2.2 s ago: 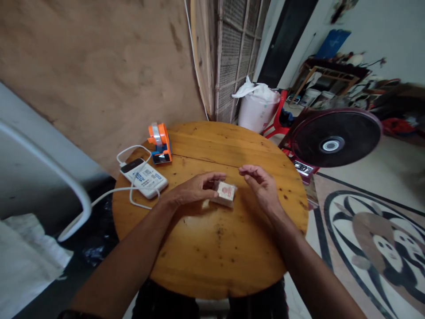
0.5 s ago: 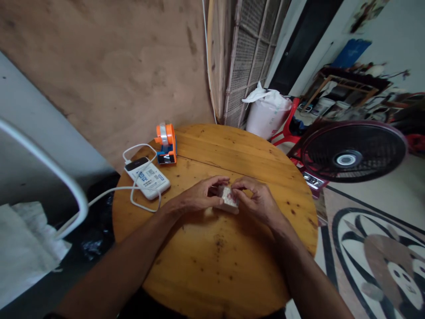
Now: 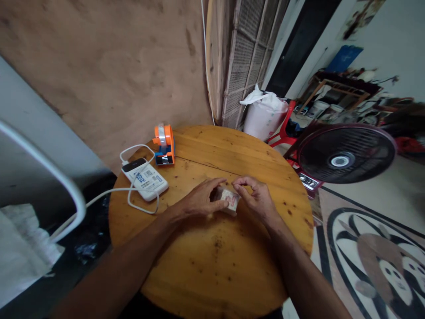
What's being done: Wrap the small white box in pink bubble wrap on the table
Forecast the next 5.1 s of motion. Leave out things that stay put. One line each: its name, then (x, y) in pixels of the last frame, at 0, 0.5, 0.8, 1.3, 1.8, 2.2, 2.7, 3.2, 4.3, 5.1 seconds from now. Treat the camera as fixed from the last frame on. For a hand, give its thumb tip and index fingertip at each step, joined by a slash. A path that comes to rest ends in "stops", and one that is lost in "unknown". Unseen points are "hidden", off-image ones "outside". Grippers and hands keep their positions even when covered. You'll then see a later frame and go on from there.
small white box: (230, 201) (233, 204) (235, 205) (237, 215) (234, 203) stops
pink bubble wrap sheet: (229, 201) (232, 198) (235, 197) (235, 199) (234, 199) (228, 201) (229, 200) (232, 192) (238, 188) (232, 188)
left hand: (227, 203)/(227, 180) (229, 210)/(230, 176) (231, 216)/(232, 176) (232, 202)/(234, 184) (229, 191)/(236, 192) (221, 183)/(228, 182) (221, 182)/(229, 179) (217, 177)/(222, 172) (219, 183)/(218, 174) (206, 182)/(208, 180)
right hand: (236, 185)/(234, 189) (246, 178)/(245, 181) (252, 174)/(251, 177) (254, 169)/(253, 175) (251, 169)/(251, 175) (265, 169)/(264, 171) (230, 190)/(237, 191) (249, 181)/(251, 186) (261, 170)/(261, 177) (259, 171)/(260, 181)

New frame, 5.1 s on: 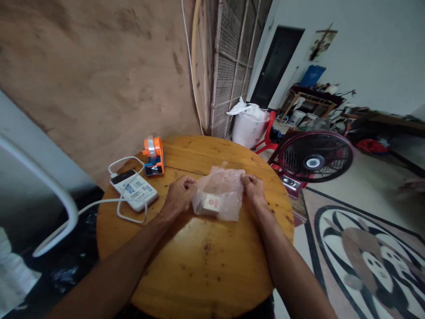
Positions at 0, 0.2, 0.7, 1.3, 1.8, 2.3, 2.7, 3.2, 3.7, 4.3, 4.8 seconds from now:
small white box: (212, 203) (212, 203) (212, 203) (212, 203) (212, 203) (212, 203) (216, 199) (216, 199) (255, 183) (259, 185) (259, 185)
pink bubble wrap sheet: (219, 192) (219, 192) (219, 192) (218, 189) (217, 190) (212, 192) (212, 195) (213, 197) (212, 200) (211, 185) (213, 201)
left hand: (194, 188)/(197, 186) (194, 185)/(196, 186) (204, 184)/(211, 181) (197, 179)/(198, 174) (206, 190)/(210, 190) (199, 203)/(203, 206) (206, 205)/(211, 190) (212, 217)/(212, 177) (212, 226)/(218, 194) (214, 224)/(222, 198) (210, 210)/(209, 194)
right hand: (242, 175)/(244, 184) (243, 175)/(245, 183) (240, 174)/(241, 182) (247, 172)/(246, 173) (234, 183)/(225, 184) (229, 207)/(222, 193) (225, 208)/(221, 189) (217, 209)/(212, 192) (256, 186)/(257, 178) (209, 216)/(202, 191) (226, 220)/(223, 194)

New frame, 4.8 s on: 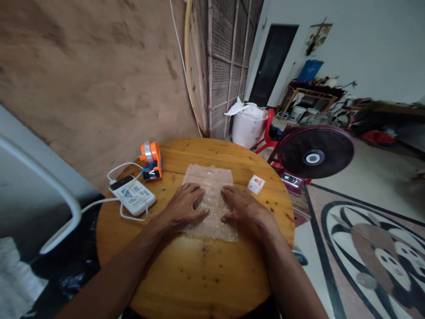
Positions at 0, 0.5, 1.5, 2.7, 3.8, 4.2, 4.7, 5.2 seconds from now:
pink bubble wrap sheet: (211, 202) (213, 199) (213, 201) (199, 198) (202, 200) stops
left hand: (207, 211)/(206, 196) (205, 209)/(205, 190) (208, 216)/(210, 199) (214, 242)/(225, 214) (212, 241)/(224, 213) (211, 239)/(223, 215) (216, 244)/(228, 230) (218, 254)/(229, 231)
right hand: (224, 221)/(220, 194) (229, 213)/(225, 191) (223, 217)/(220, 190) unknown

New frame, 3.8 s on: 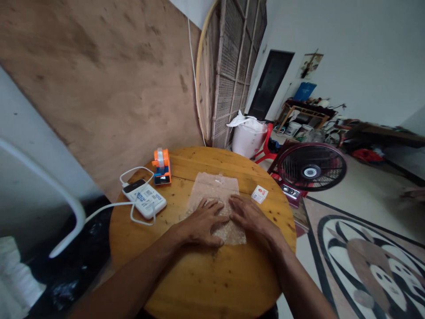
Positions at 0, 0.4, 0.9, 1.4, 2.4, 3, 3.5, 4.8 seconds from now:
small white box: (260, 194) (260, 194) (260, 194) (260, 194) (217, 194) (223, 200) (219, 202) (218, 204)
left hand: (222, 246)/(233, 220) (221, 244)/(231, 221) (226, 249)/(236, 236) (228, 259)/(237, 237) (228, 258)/(235, 238) (216, 217)/(219, 218) (204, 202)/(211, 201) (204, 202)/(211, 200)
right hand: (233, 216)/(230, 201) (235, 225)/(232, 200) (237, 224)/(232, 200) (249, 197)/(245, 191) (220, 195)/(219, 187) (223, 198)/(223, 194) (216, 211)/(215, 195) (217, 213)/(215, 198)

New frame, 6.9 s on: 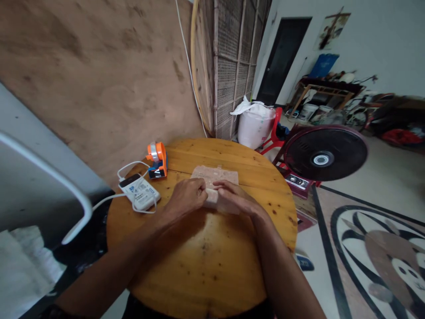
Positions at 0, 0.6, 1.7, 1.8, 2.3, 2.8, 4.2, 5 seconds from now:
left hand: (201, 191)/(203, 192) (201, 192)/(204, 191) (203, 193)/(204, 194) (203, 193)/(204, 195) (204, 195)/(203, 196) (204, 195)/(204, 194) (193, 200)/(185, 197) (209, 196)/(209, 194)
right hand: (219, 190)/(213, 185) (218, 194)/(219, 195) (218, 193)/(220, 195) (218, 193)/(220, 195) (219, 194)/(217, 191) (212, 198)/(211, 197) (213, 197)/(208, 196) (213, 197)/(207, 195)

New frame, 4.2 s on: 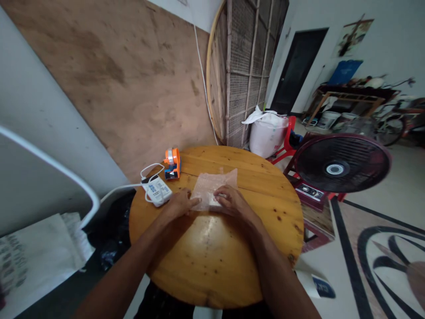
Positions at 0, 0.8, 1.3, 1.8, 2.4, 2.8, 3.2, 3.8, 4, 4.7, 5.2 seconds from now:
pink bubble wrap sheet: (214, 191) (221, 188) (223, 188) (224, 190) (222, 191) (224, 192) (222, 190) (219, 189) (217, 188) (214, 185) (215, 184)
left hand: (200, 199)/(194, 197) (214, 196)/(215, 195) (212, 200)/(213, 204) (215, 201)/(214, 204) (215, 200)/(215, 203) (215, 201)/(217, 202) (215, 200)/(216, 202) (214, 201)/(217, 201) (215, 201)/(219, 201) (213, 199)/(215, 202) (214, 199)/(220, 187)
right hand: (218, 198)/(214, 197) (218, 198)/(213, 196) (220, 200)/(215, 196) (227, 193)/(225, 190) (234, 201)/(242, 188) (232, 201)/(236, 194) (230, 202)/(230, 198) (222, 193)/(225, 188) (220, 192)/(223, 188) (219, 203)/(215, 187) (220, 204)/(214, 185)

